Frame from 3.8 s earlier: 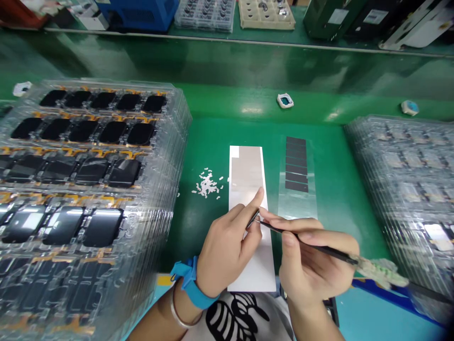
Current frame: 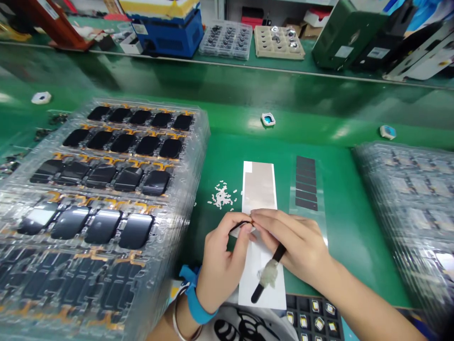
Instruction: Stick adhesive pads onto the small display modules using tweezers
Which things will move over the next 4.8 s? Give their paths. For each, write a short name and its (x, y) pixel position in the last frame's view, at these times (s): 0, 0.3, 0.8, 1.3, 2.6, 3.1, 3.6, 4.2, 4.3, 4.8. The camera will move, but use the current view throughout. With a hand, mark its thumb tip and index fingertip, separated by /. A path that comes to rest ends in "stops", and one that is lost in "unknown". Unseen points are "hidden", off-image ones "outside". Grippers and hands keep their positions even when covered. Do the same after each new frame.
black tweezers with taped handle: (277, 258) (288, 239) (253, 190) (267, 198) (277, 216) (340, 199) (312, 213) (361, 243) (350, 252) (338, 252)
small display module with flex cable: (241, 228) (248, 234) (263, 249) (240, 236) (242, 228) (263, 243) (269, 244) (259, 235) stops
small gray adhesive pad: hidden hidden hidden hidden hidden hidden (265, 216) (283, 230) (273, 236) (263, 232)
left hand: (247, 224)/(254, 225) (256, 230)/(261, 235) (269, 248)/(277, 255) (249, 233)/(248, 232) (245, 224)/(244, 223) (263, 243)/(269, 243) (264, 252)/(277, 250) (262, 232)/(263, 234) (256, 227)/(258, 231) (255, 226)/(261, 231)
right hand: (259, 227)/(252, 221) (264, 216)/(260, 223) (238, 196)/(240, 204) (241, 206)/(250, 211) (246, 224)/(256, 235) (322, 191)/(298, 207) (282, 211)/(281, 217) (325, 230)/(331, 232) (312, 239)/(321, 242) (297, 240)/(308, 242)

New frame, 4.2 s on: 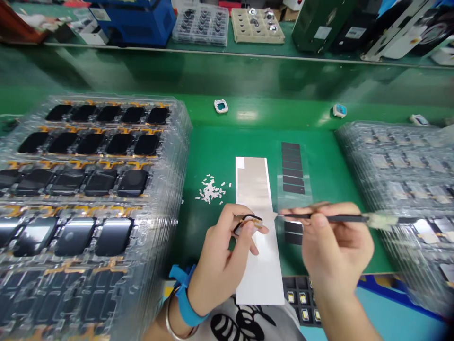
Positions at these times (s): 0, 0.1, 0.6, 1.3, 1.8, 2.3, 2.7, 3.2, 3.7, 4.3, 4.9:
black tweezers with taped handle: (344, 219) (335, 229) (324, 230) (319, 228) (319, 227) (319, 227) (319, 229) (324, 231) (370, 229) (366, 229) (367, 228)
small display module with flex cable: (247, 224) (246, 221) (246, 224) (245, 223) (246, 223) (246, 223) (245, 224) (241, 223) (278, 237) (293, 237) (293, 238)
small gray adhesive pad: (270, 216) (261, 223) (252, 221) hidden hidden hidden hidden hidden hidden hidden hidden
left hand: (250, 221)/(253, 223) (244, 217)/(247, 220) (243, 216)/(250, 220) (243, 216)/(249, 220) (243, 216)/(249, 220) (243, 215)/(248, 219) (243, 215)/(244, 222) (248, 216)/(239, 224) (280, 238)/(284, 239) (295, 239)/(300, 238) (294, 242)/(298, 238)
right hand: (311, 211)/(317, 212) (299, 221)/(307, 223) (285, 225)/(295, 224) (283, 223)/(293, 224) (283, 222)/(291, 222) (282, 223)/(291, 223) (282, 223)/(290, 224) (290, 225)/(299, 225) (325, 223)/(339, 223) (324, 222)/(328, 225) (324, 220)/(333, 224)

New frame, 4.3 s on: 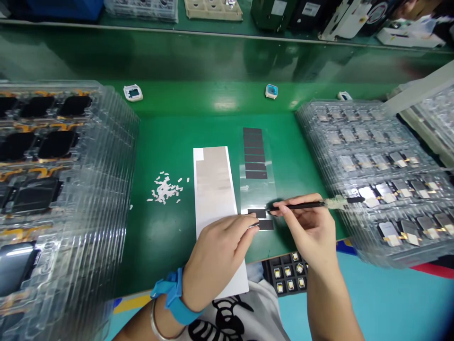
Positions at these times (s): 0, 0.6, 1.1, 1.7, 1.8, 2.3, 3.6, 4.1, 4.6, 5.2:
black tweezers with taped handle: (316, 205) (317, 204) (314, 203) (320, 202) (316, 202) (309, 190) (334, 194) (297, 216) (278, 213) (276, 209)
small display module with flex cable: (253, 224) (253, 226) (254, 225) (252, 225) (252, 225) (260, 223) (243, 215) (215, 210) (212, 209) (212, 209)
black adhesive strip: (257, 213) (257, 213) (257, 213) (257, 213) (257, 213) (257, 213) (265, 203) (220, 211) hidden hidden
left hand: (254, 226)/(260, 224) (254, 229)/(259, 224) (253, 228)/(258, 225) (252, 227)/(258, 223) (252, 227)/(258, 224) (258, 225)/(265, 224) (254, 209)/(260, 198) (220, 209)/(234, 187) (216, 213)/(226, 185) (214, 212)/(224, 182)
right hand: (281, 204)/(285, 206) (281, 202)/(289, 205) (278, 202)/(287, 204) (287, 200)/(298, 202) (285, 201)/(295, 202) (280, 194)/(290, 194) (305, 194)/(316, 194) (244, 215)/(261, 213) (235, 211)/(248, 210) (236, 210)/(247, 209)

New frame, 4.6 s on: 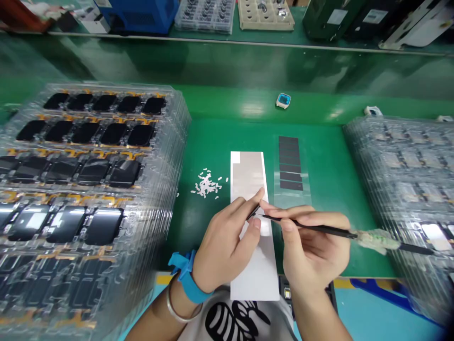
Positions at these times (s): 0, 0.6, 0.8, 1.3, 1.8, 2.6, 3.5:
black tweezers with taped handle: (337, 232) (335, 227) (335, 227) (335, 227) (337, 235) (341, 242) (343, 238)

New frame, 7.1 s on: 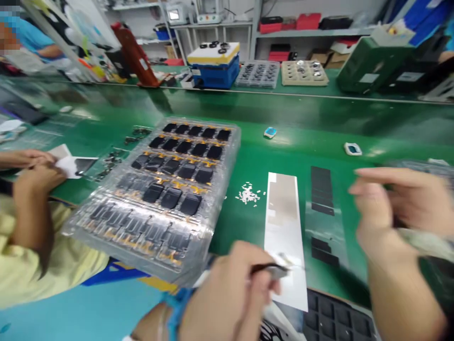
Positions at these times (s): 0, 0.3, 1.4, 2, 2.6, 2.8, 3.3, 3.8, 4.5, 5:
black tweezers with taped handle: hidden (298, 239) (279, 191) (299, 200) (299, 205) (300, 205) (293, 206) (347, 198) (328, 226) (355, 242)
small display module with flex cable: hidden (264, 212) (271, 227) (261, 217) (262, 218) (263, 216) (262, 216) (277, 229) (276, 233) (273, 221)

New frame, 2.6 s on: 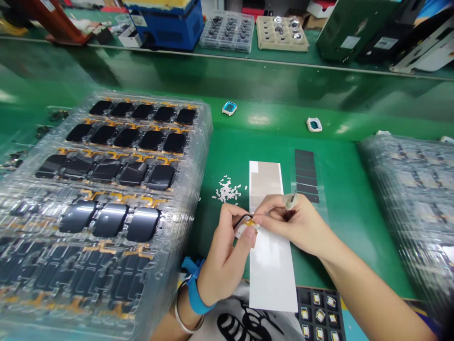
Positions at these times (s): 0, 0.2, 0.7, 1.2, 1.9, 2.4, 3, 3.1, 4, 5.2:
black tweezers with taped handle: (287, 206) (288, 205) (281, 206) (345, 193) (317, 221) (353, 246) (342, 251) (341, 251) (342, 253) (338, 251)
small display module with flex cable: (245, 225) (245, 223) (244, 222) (263, 234) (261, 235) (258, 226) (265, 230) stops
small gray adhesive pad: hidden hidden hidden hidden (266, 216) (275, 228) (271, 227) (270, 227) hidden hidden
left hand: (249, 223)/(247, 225) (249, 219)/(248, 225) (251, 219)/(248, 223) (262, 234)/(268, 235) (261, 236)/(266, 240) (256, 221)/(256, 226) (261, 221)/(267, 225) (261, 221)/(268, 226) (264, 222)/(268, 227) (261, 221)/(264, 230)
right hand: (250, 219)/(255, 225) (251, 219)/(255, 225) (250, 217)/(256, 225) (324, 192)/(302, 208) (285, 217)/(277, 221) (314, 233)/(325, 234) (303, 237)/(316, 242) (302, 237)/(314, 242) (303, 239)/(317, 244) (300, 239)/(312, 242)

